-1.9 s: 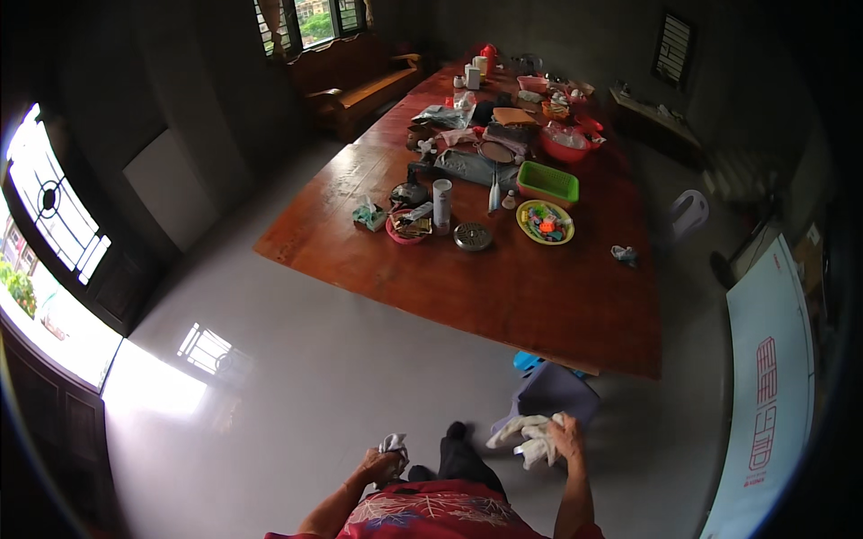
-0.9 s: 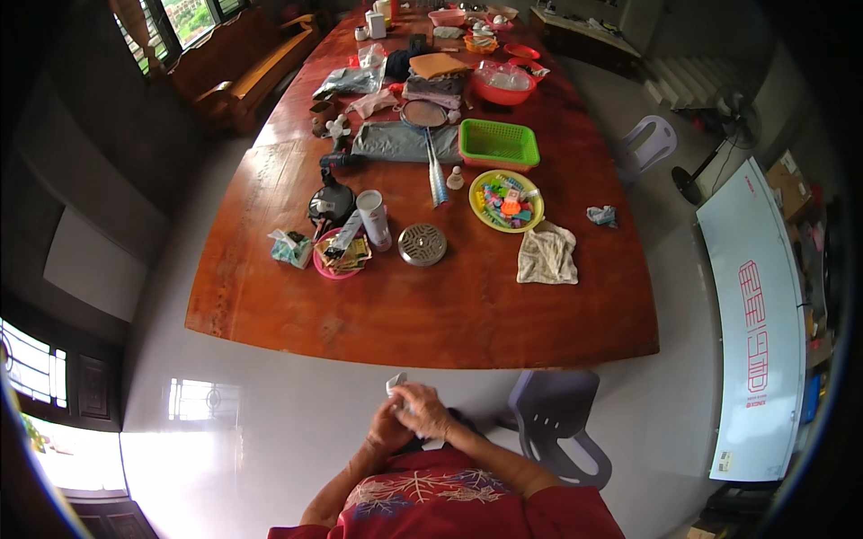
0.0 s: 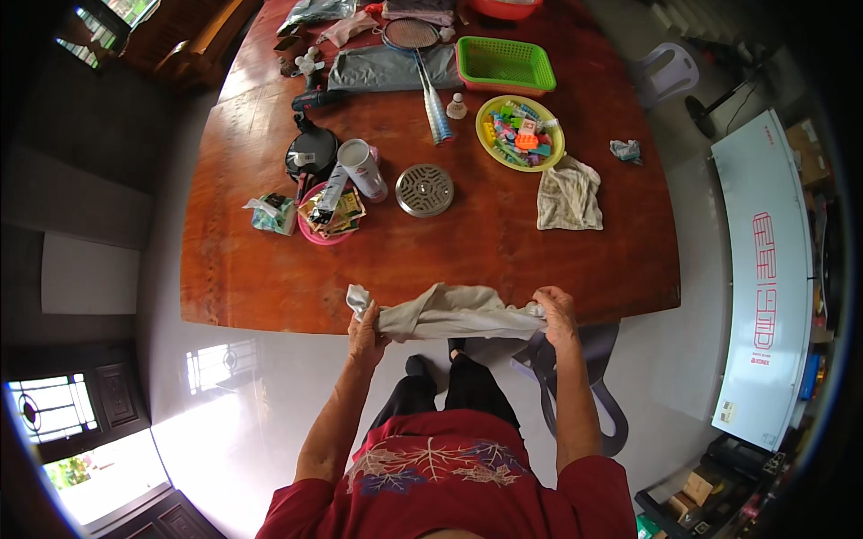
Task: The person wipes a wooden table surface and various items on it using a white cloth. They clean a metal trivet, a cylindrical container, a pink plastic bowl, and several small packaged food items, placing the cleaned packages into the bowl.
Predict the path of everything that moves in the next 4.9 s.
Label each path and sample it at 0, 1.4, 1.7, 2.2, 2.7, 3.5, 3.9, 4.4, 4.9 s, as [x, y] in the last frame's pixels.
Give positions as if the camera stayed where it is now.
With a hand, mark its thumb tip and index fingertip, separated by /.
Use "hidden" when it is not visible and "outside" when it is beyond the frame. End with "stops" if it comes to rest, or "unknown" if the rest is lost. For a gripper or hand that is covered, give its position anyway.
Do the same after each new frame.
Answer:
white cloth: [456, 314] [516, 267] [478, 276] [487, 234] [479, 183] [454, 234] [453, 297] [604, 303] [488, 220]
left hand: [374, 301]/[374, 303] [402, 322]/[371, 287] [401, 321]/[370, 287] [408, 318]/[366, 294] unknown
right hand: [536, 292]/[535, 293] [525, 270]/[531, 255] [459, 300]/[466, 284] [465, 262]/[474, 232] [467, 203]/[474, 175] [429, 256]/[439, 235] [440, 329]/[439, 305] [592, 301]/[611, 304] [470, 247]/[479, 216]

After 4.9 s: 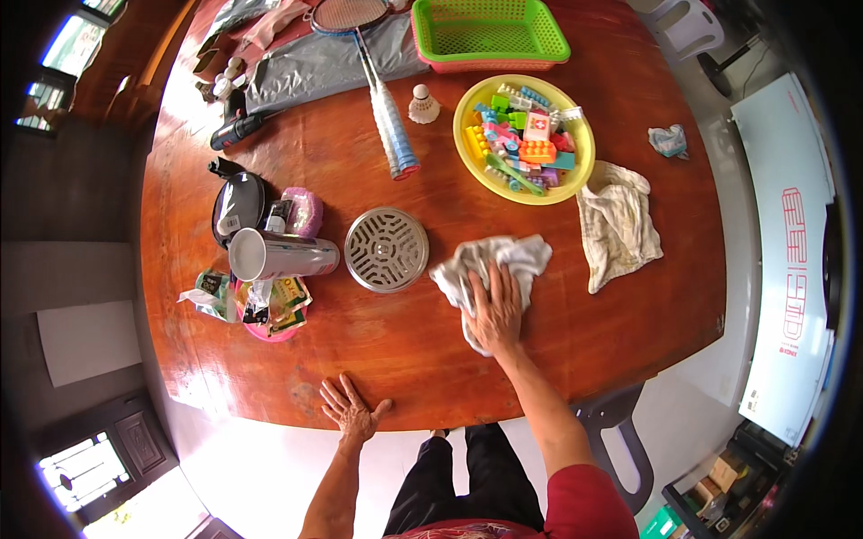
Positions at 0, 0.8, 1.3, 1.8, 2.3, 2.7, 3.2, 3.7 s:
white cloth: [488, 271] [476, 313] [406, 220] [436, 309] [295, 405] [292, 443] [262, 443] [211, 440]
round perforated metal trivet: [386, 249] [386, 249] [379, 254] [403, 318] [308, 422] [242, 491] [219, 496] [201, 495]
right hand: [466, 309]/[475, 271] [476, 335]/[467, 311] [404, 242]/[402, 213] [444, 346]/[445, 319] [338, 453]/[295, 445] [288, 443]/[282, 424] [263, 461]/[264, 430] [218, 454]/[215, 433]

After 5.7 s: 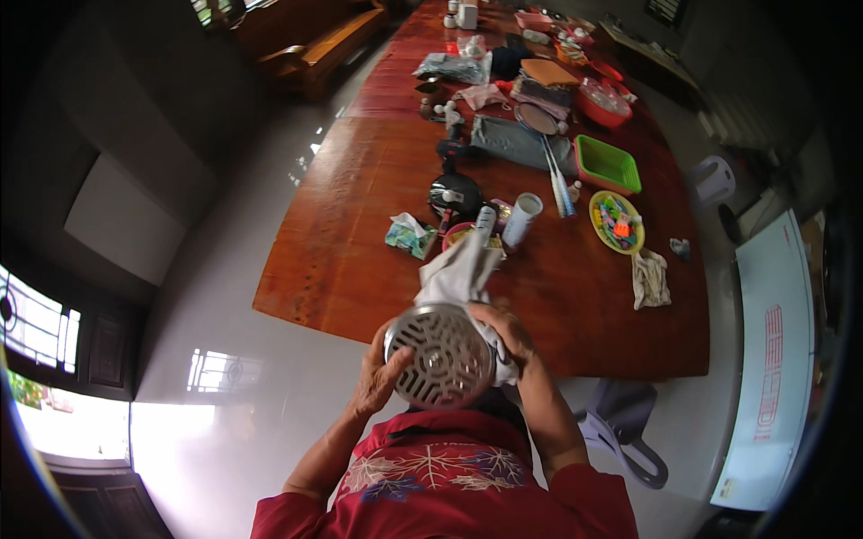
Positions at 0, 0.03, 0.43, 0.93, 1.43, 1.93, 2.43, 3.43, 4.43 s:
white cloth: [458, 276] [451, 283] [501, 384] [550, 352] [598, 345] [593, 336] [612, 269] [401, 331] [402, 231]
round perforated metal trivet: [438, 356] [447, 364] [481, 322] [541, 290] [549, 255] stops
cylindrical shuttlecock tube: [522, 220] [522, 220] [522, 220] [522, 220] [522, 220] [522, 220] [548, 220] [359, 369] [415, 352]
left hand: [408, 349]/[401, 321] [414, 354]/[408, 325] [437, 323]/[437, 325] [518, 296]/[509, 301] [534, 263]/[525, 265] [526, 249]/[493, 238] [557, 240]/[536, 212] [427, 370]/[424, 336] [408, 276]/[402, 245]
right hand: [472, 315]/[461, 310] [471, 325]/[462, 313] [491, 349]/[472, 351] [561, 353]/[551, 351] [605, 346]/[598, 343] [601, 338]/[593, 338] [610, 282]/[604, 273] [427, 339]/[423, 322] [394, 256]/[401, 208]

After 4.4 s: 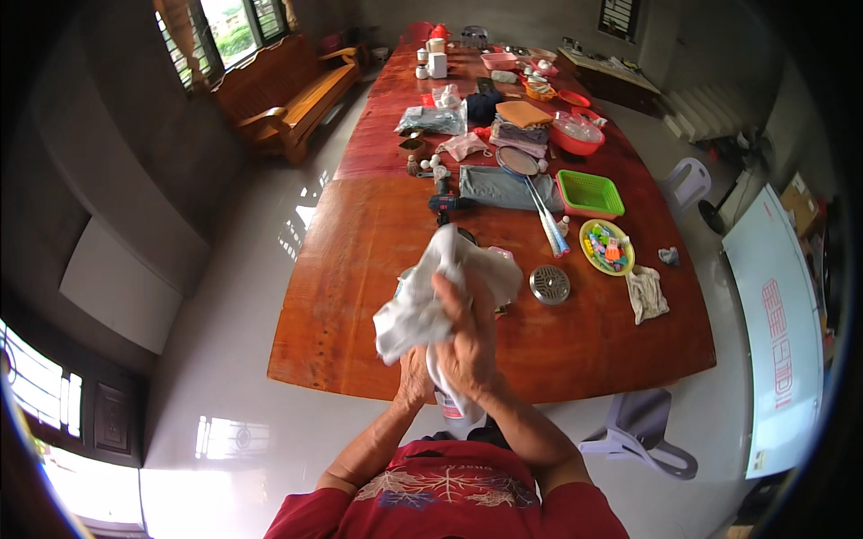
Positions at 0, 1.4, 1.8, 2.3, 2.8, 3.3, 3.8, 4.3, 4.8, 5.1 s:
white cloth: [438, 296] [490, 273] [468, 385] [473, 275] [460, 347] [471, 359] [470, 370] [486, 372] [436, 419] [491, 416]
cylindrical shuttlecock tube: [454, 402] [456, 368] [410, 333] [449, 376] [402, 323] [380, 316] [377, 322] [367, 331] [369, 325] [364, 331]
left hand: [438, 335]/[427, 306] [462, 382]/[437, 324] [402, 329]/[393, 292] [463, 402]/[443, 338] [406, 335]/[387, 294] [372, 322]/[353, 295] [363, 324]/[348, 304] [342, 319]/[357, 309] [332, 305]/[356, 293] [325, 307]/[351, 294]
right hand: [431, 319]/[437, 277] [494, 293]/[467, 291] [445, 398]/[450, 373] [480, 294]/[465, 281] [459, 342]/[441, 338] [454, 359]/[461, 341] [441, 374]/[455, 350] [461, 383]/[457, 369] [426, 441]/[430, 419] [481, 429]/[491, 391]

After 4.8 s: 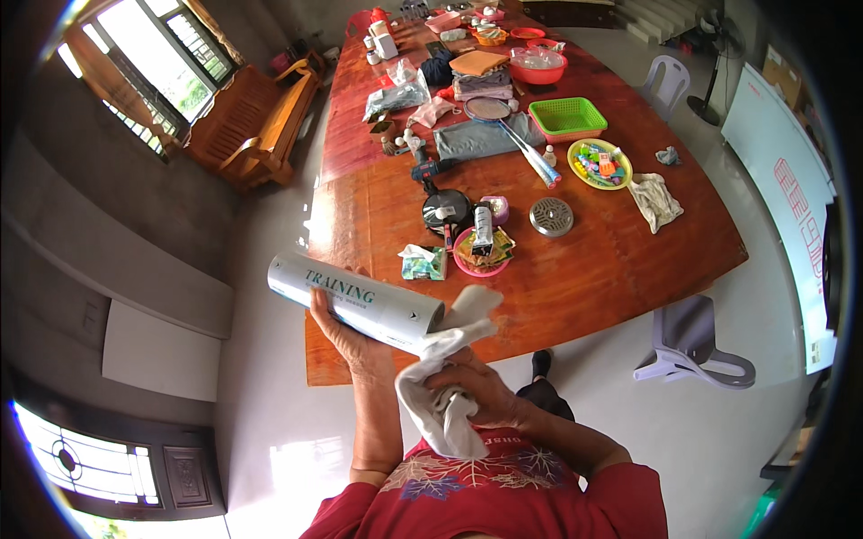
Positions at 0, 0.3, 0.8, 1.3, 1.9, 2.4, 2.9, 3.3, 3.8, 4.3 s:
white cloth: [442, 377] [494, 361] [456, 358] [465, 366] [484, 339] [485, 297] [497, 351] [494, 291] [520, 348] [541, 325]
cylindrical shuttlecock tube: [356, 302] [355, 309] [371, 302] [370, 299] [426, 315] [469, 363] [446, 352] [468, 351] [476, 342] [485, 279]
left hand: [312, 292]/[334, 276] [307, 296]/[331, 278] [330, 294]/[356, 276] [342, 294]/[358, 271] [422, 331]/[434, 300] [482, 389]/[466, 327] [460, 374]/[448, 334] [481, 393]/[470, 342] [487, 382]/[471, 338] [499, 302]/[481, 275]
right hand: [439, 402]/[435, 378] [487, 377]/[488, 336] [447, 383]/[453, 338] [462, 381]/[467, 330] [469, 346]/[480, 320] [473, 297]/[472, 286] [480, 362]/[475, 346] [484, 323]/[472, 317] [499, 370]/[493, 373] [539, 336]/[528, 333]

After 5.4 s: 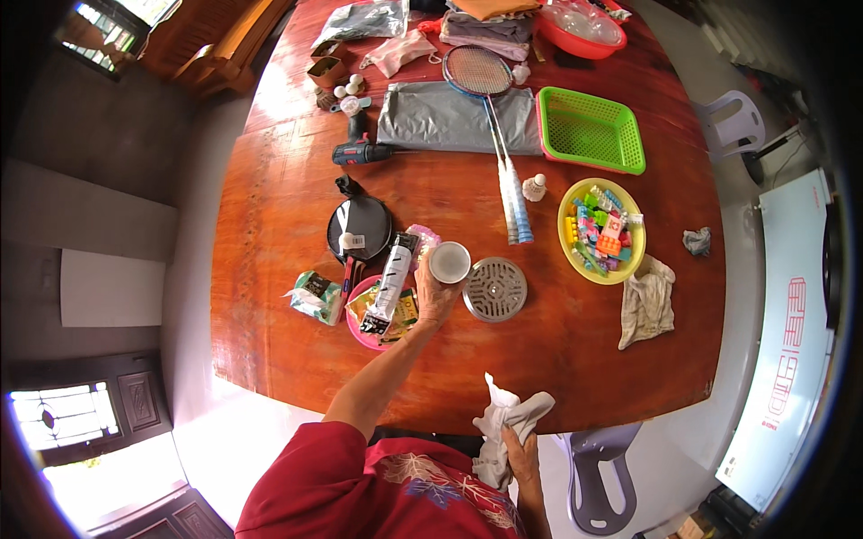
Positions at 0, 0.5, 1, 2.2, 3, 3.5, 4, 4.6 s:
white cloth: [507, 424] [507, 426] [498, 408] [272, 438] [271, 448] [291, 442] [257, 450] [287, 412]
long black and white package: [391, 282] [392, 270] [384, 311] [262, 423] [259, 433] [264, 442] [256, 423] [277, 447]
left hand: [469, 276]/[441, 250] [398, 287]/[375, 272] [397, 318]/[394, 295] [246, 396]/[279, 387] [235, 402]/[277, 393] [260, 401]/[287, 405] [250, 386]/[276, 408] [278, 420]/[304, 403]
right hand: [506, 428]/[503, 413] [506, 431]/[512, 414] [511, 419]/[498, 399] [283, 446]/[269, 436] [274, 456]/[265, 450] [296, 445]/[293, 429] [266, 453]/[242, 444] [294, 421]/[291, 406]

